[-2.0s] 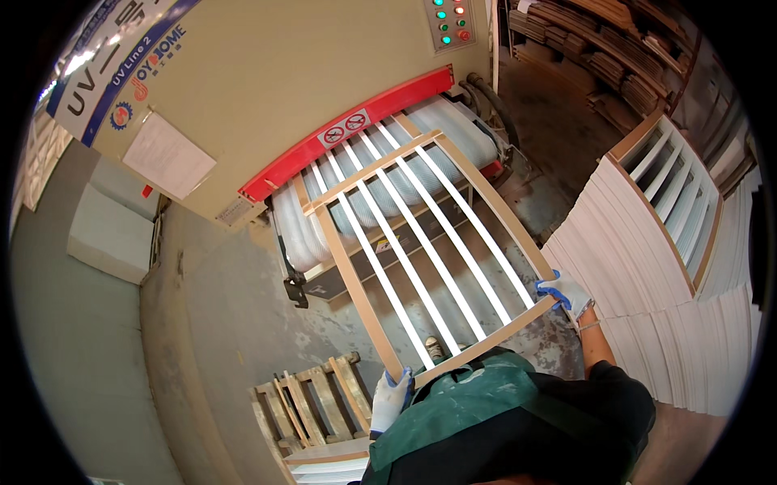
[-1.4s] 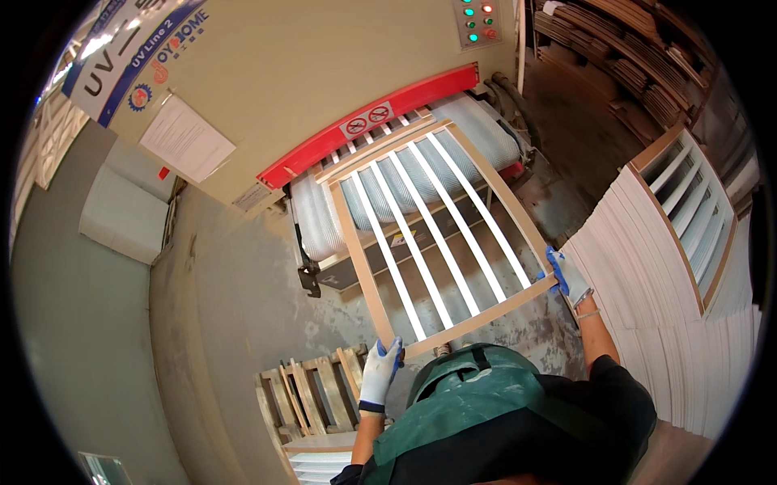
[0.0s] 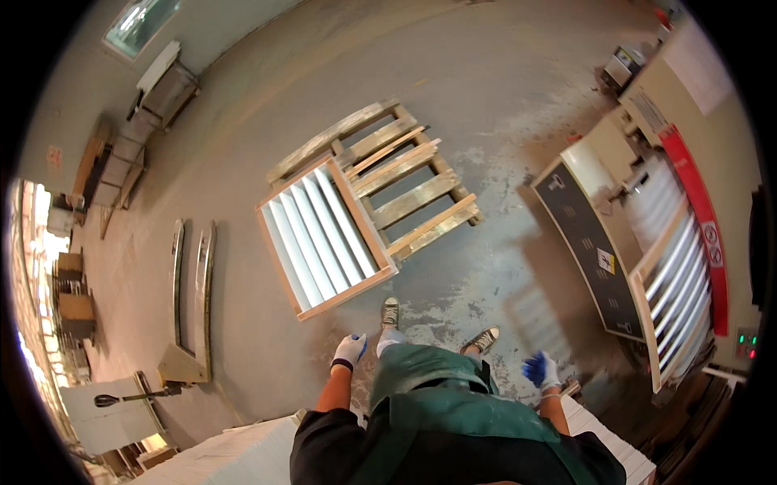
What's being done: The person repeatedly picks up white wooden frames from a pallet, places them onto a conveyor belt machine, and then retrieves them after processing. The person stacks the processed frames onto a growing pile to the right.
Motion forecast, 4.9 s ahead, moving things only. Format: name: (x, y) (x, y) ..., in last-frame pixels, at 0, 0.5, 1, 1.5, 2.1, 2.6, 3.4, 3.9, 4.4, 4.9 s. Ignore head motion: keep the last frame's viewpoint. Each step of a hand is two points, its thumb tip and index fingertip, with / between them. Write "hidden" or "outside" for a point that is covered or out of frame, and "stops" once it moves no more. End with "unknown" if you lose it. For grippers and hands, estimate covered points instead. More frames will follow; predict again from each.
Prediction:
white slatted wooden frame: hidden (307, 230) (314, 226) (408, 228) (678, 331) (696, 339) (707, 295) (715, 288) stops
white slatted wooden frame: (322, 238) (310, 231) (320, 228) (410, 231) (655, 314) (673, 322) (688, 290) (686, 289) (679, 301) (667, 321)
left hand: (363, 336)/(360, 340) (310, 307)/(303, 315) (321, 307)/(322, 311) (339, 308)/(336, 321) (537, 292)/(524, 285) (588, 293)/(576, 293) (609, 270)/(587, 286) (614, 275)/(610, 269) (602, 293)/(596, 288) (575, 314)/(577, 308)
right hand: (543, 349)/(532, 355) (393, 265)/(405, 263) (400, 264)/(413, 261) (470, 313)/(488, 308) (589, 411)/(595, 408) (618, 401)/(617, 402) (642, 383)/(639, 381) (652, 383)/(649, 378) (638, 391)/(634, 390) (623, 414)/(618, 411)

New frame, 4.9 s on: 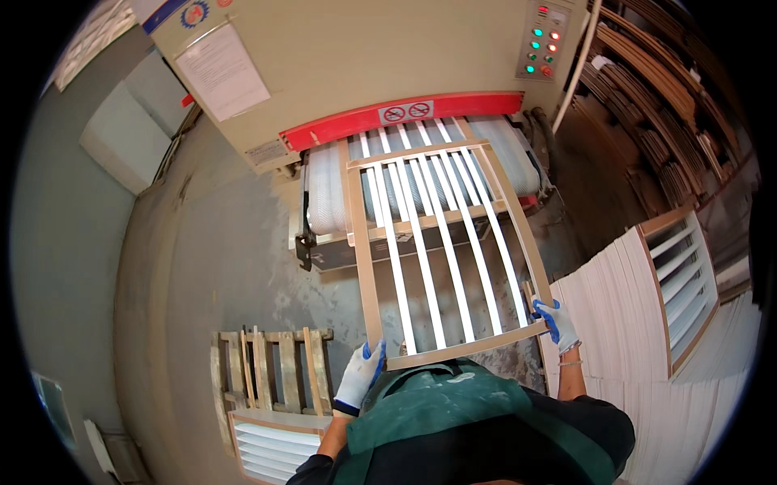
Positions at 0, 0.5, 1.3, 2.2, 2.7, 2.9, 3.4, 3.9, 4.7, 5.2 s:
white slatted wooden frame: (439, 249) (447, 258) (448, 259) (444, 235) (439, 214) (437, 207) (410, 169) stops
white slatted wooden frame: hidden hidden hidden hidden hidden hidden hidden (277, 462) (269, 463) (259, 452)
left hand: (381, 353)/(381, 345) (390, 365)/(385, 361) (390, 365)/(388, 369) (383, 333)/(388, 340) (377, 362)/(383, 364) (378, 381)/(376, 378) (356, 453)/(357, 450) outside outside outside
right hand: (539, 302)/(536, 301) (545, 315)/(541, 314) (541, 324)/(538, 321) (546, 273)/(535, 279) (534, 248)/(527, 250) (538, 240)/(529, 240) (511, 279)/(504, 291) (340, 418)/(347, 415) (322, 423)/(324, 414) (313, 425)/(320, 415)

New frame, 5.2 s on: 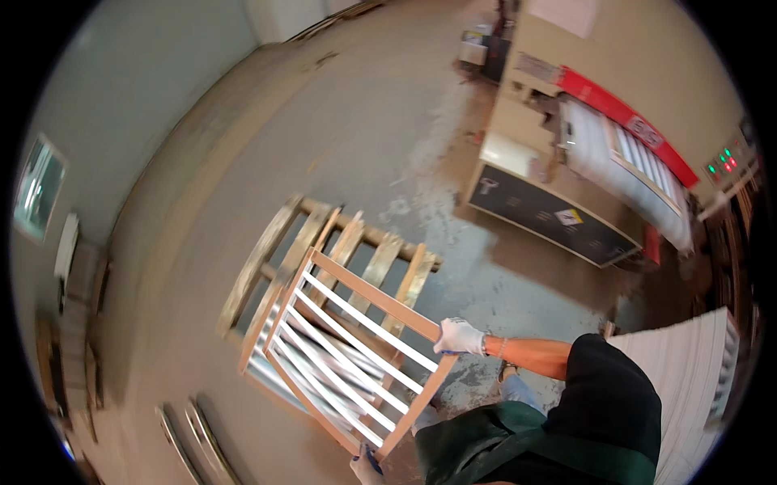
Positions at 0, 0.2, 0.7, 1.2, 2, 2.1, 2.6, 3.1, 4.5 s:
white slatted wooden frame: (354, 354) (429, 325) (646, 226) (666, 220) (662, 191) (661, 189) (667, 178) stops
white slatted wooden frame: (354, 350) (415, 322) (609, 227) (640, 222) (644, 199) (645, 198) (644, 206) (648, 227) (642, 243)
left hand: (363, 444)/(367, 448) (393, 429)/(396, 441) (543, 306)/(520, 307) (592, 258)/(586, 255) (599, 223)/(590, 243) (603, 223)/(593, 237) (606, 241)/(595, 248) (601, 276)/(595, 271) (604, 291)/(588, 297)
right hand: (436, 348)/(447, 339) (510, 346)/(518, 332) (641, 329)/(641, 326) (657, 308)/(657, 311) (669, 279)/(665, 279) (671, 278)/(667, 278) (668, 286)/(664, 287) (670, 309)/(664, 311) (664, 329)/(658, 331)

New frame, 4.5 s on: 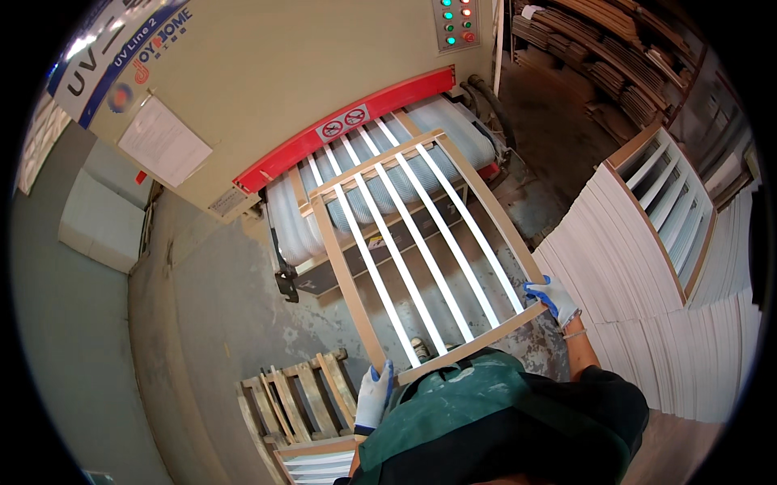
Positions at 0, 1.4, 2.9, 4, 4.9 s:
white slatted wooden frame: (419, 252) (400, 212) (363, 141) stops
white slatted wooden frame: hidden hidden outside outside (375, 304)
white slatted wooden frame: (318, 467) (318, 467) outside outside (393, 290)
left hand: (388, 366)/(388, 370) (375, 360)/(380, 359) outside outside (366, 376)/(366, 380)
right hand: (528, 285)/(529, 283) (507, 220)/(503, 229) (353, 442)/(351, 428) (346, 448)/(348, 436) (508, 305)/(509, 302)

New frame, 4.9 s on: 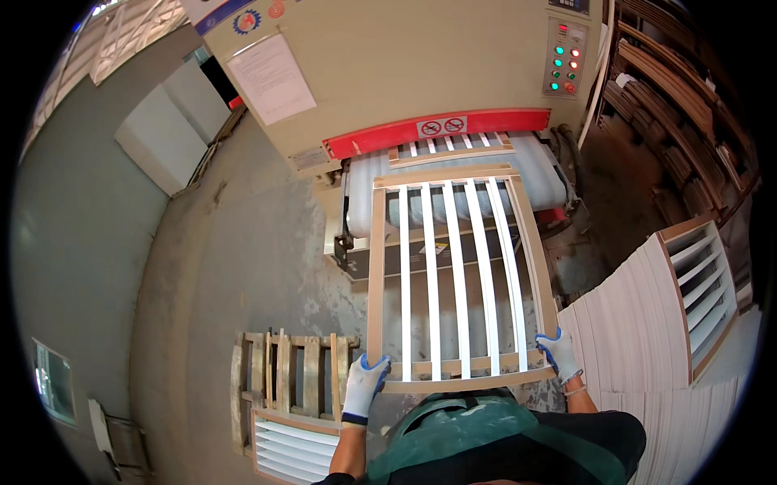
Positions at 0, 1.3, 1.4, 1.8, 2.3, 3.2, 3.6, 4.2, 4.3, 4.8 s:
white slatted wooden frame: (455, 267) (468, 180) (468, 180) (468, 180) (468, 180) (468, 180) (468, 180) (468, 180) (468, 180) hidden
white slatted wooden frame: (455, 276) (465, 226) (468, 235) (479, 256) (477, 266) (479, 268) (478, 268) (471, 245) (471, 241) (468, 225)
left hand: (387, 359)/(385, 363) (397, 307)/(398, 314) (402, 315)/(402, 322) (409, 342)/(406, 343) (411, 355)/(405, 354) (416, 362)/(408, 363) (417, 360)/(408, 363) (413, 325)/(410, 334) (412, 322)/(408, 329) (401, 343)/(395, 339)
right hand: (538, 337)/(540, 334) (543, 278)/(546, 278) (547, 286)/(550, 286) (557, 313)/(560, 311) (557, 325)/(559, 322) (557, 327)/(561, 326) (557, 325)/(562, 322) (556, 294)/(564, 272) (555, 288)/(562, 265) (546, 263)/(553, 240)

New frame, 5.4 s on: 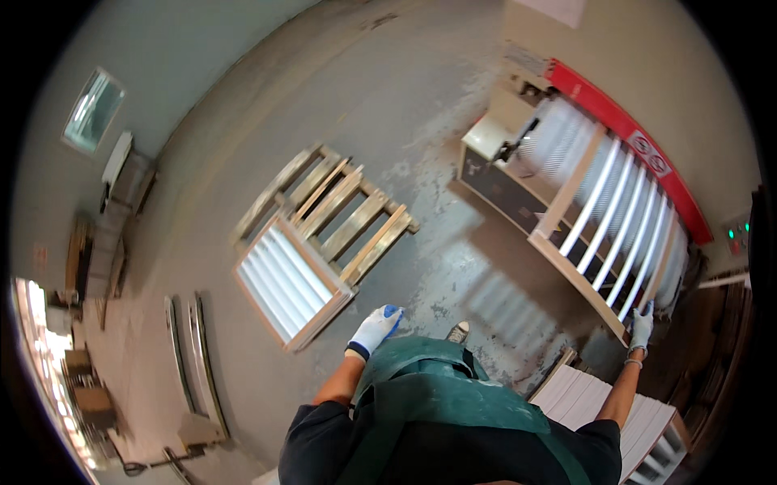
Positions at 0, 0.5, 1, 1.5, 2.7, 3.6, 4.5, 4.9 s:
white slatted wooden frame: (613, 230) (633, 217) (633, 217) (633, 217) (633, 217) hidden hidden hidden
white slatted wooden frame: hidden hidden (272, 278) (264, 270) (592, 267) (629, 233) (645, 214) (645, 214)
white slatted wooden frame: (285, 283) (285, 283) (269, 275) (262, 268) (598, 266) (641, 236) (638, 248) (632, 272)
left hand: (397, 322)/(399, 314) (308, 344)/(305, 350) (292, 341)/(292, 348) (287, 341)/(290, 347) (453, 273)/(443, 270) (517, 241)/(499, 261) (501, 269)/(507, 260) (494, 285)/(486, 288)
right hand: (636, 309)/(652, 299) (427, 281)/(432, 260) (345, 297)/(354, 285) (335, 286)/(344, 279) (556, 376)/(563, 372) (611, 335)/(610, 337) (607, 349)/(605, 349) (598, 370)/(594, 369)

